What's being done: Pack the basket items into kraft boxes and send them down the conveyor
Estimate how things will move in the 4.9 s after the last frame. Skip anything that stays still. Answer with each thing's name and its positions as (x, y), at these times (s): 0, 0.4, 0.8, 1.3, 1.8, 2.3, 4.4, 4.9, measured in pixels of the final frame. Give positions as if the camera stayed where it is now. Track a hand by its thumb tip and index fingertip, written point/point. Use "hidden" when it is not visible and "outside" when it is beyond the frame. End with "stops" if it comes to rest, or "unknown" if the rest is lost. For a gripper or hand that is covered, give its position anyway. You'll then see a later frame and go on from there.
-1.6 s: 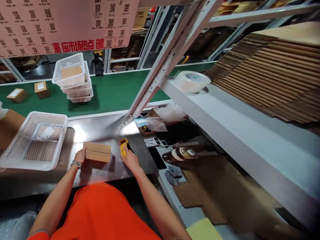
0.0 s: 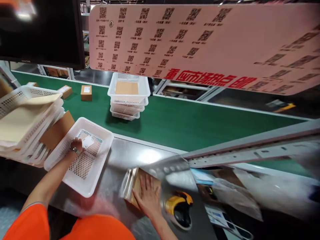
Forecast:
white shipping label: (87, 142) (87, 144) (122, 189) (144, 208) (145, 213) (144, 212) outside (146, 183)
left hand: (85, 149)/(82, 143) (89, 148)/(86, 149) (122, 198)/(118, 195) (150, 221)/(144, 214) outside/(154, 229) outside/(156, 231) outside unknown
right hand: (134, 189)/(140, 177) (137, 188)/(138, 173) (139, 189)/(132, 182) outside/(157, 239) outside outside outside (155, 202)/(159, 209)

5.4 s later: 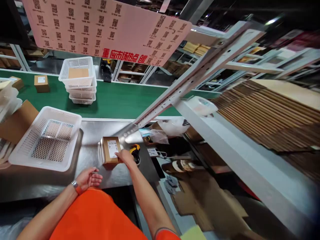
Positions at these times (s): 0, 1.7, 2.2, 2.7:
sealed kraft box: (110, 151) (106, 121) (108, 100) (108, 100)
white shipping label: (113, 148) (104, 118) (109, 97) (109, 97)
white plastic basket: (47, 138) (47, 138) (54, 134) (60, 131)
left hand: (97, 168)/(97, 171) (85, 183)/(83, 182) unknown
right hand: (116, 154)/(121, 155) (115, 124)/(113, 125) unknown

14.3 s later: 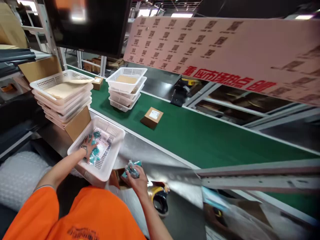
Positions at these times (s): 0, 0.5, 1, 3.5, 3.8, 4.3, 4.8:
open kraft box: (120, 179) (120, 179) (120, 179) (131, 182) (127, 180) stops
bunch of teal packets: (133, 169) (131, 165) (127, 178) stops
teal packet: (94, 155) (94, 155) (94, 155) (94, 155) (105, 152) hidden hidden
teal packet: (97, 135) (97, 135) (97, 135) (97, 135) (97, 135) (98, 137) (107, 137)
left hand: (88, 163)/(97, 144) (89, 155)/(93, 150) unknown
right hand: (129, 169)/(131, 166) (118, 170)/(124, 162) (130, 173)/(131, 171) (132, 184)/(133, 176) (132, 181)/(134, 178) (135, 182)/(135, 178) (140, 184)/(137, 179)

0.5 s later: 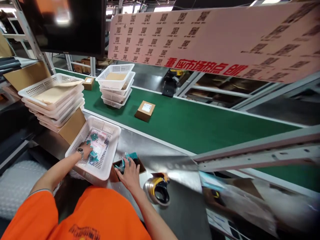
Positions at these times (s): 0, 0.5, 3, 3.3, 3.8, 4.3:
open kraft box: (127, 169) (127, 169) (130, 178) (127, 177) stops
bunch of teal packets: (128, 161) (126, 175) stops
teal packet: (93, 157) (93, 157) (93, 157) (103, 152) hidden hidden
teal packet: (94, 137) (94, 137) (94, 137) (94, 137) (95, 138) (104, 137)
right hand: (117, 168)/(122, 159) (129, 170)/(129, 168) (132, 180)/(132, 172) (131, 177)/(133, 174) (135, 178)/(135, 174) (139, 179)/(137, 175)

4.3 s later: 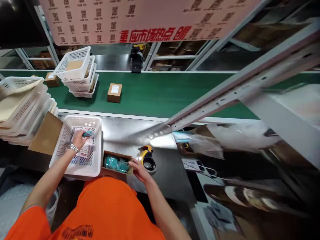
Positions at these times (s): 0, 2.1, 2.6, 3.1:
open kraft box: (117, 164) (117, 165) (118, 168) (119, 173)
pink and white printed leaflet: (83, 143) (85, 142) (72, 138) (121, 152)
left hand: (88, 139)/(88, 136) (84, 143)/(78, 135) (71, 132)/(68, 135) (107, 146)/(105, 150)

